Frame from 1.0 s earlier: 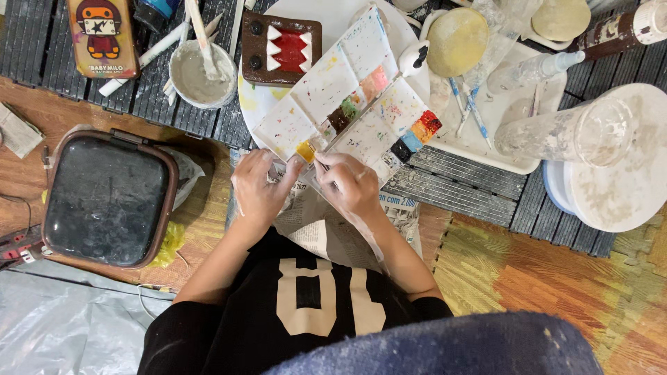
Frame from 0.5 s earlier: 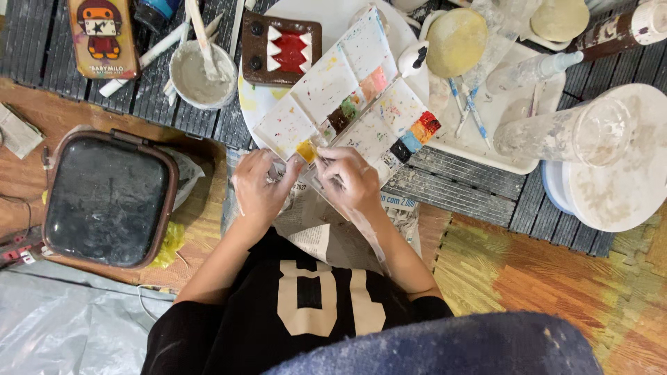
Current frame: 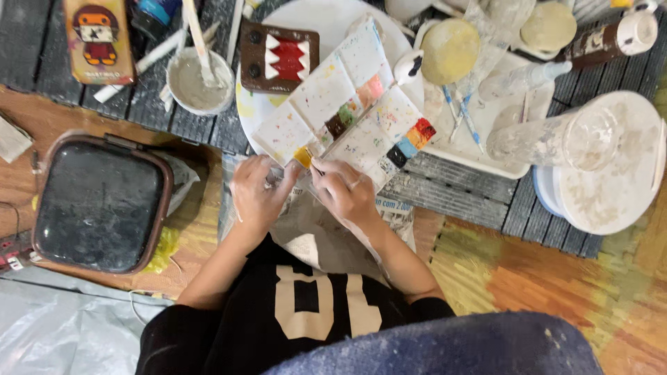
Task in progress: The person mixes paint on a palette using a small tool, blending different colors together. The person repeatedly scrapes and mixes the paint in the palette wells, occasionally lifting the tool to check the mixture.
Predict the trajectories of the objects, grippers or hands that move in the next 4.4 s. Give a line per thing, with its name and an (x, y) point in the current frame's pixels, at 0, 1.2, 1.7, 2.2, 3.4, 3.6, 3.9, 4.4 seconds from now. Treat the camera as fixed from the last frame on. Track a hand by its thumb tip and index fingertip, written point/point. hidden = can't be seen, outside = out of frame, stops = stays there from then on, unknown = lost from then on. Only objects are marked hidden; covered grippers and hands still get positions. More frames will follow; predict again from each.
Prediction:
small thin paint mixing tool: (317, 168) (322, 161) (323, 162) (330, 166) (338, 167) (335, 170) (340, 168) (343, 170)
right hand: (311, 172)/(326, 183) (319, 165)/(336, 176) (322, 165)/(338, 176) (327, 167)/(341, 176) (339, 173)/(353, 175) (333, 175)/(346, 172) (339, 173)/(352, 175) (339, 172)/(354, 171)

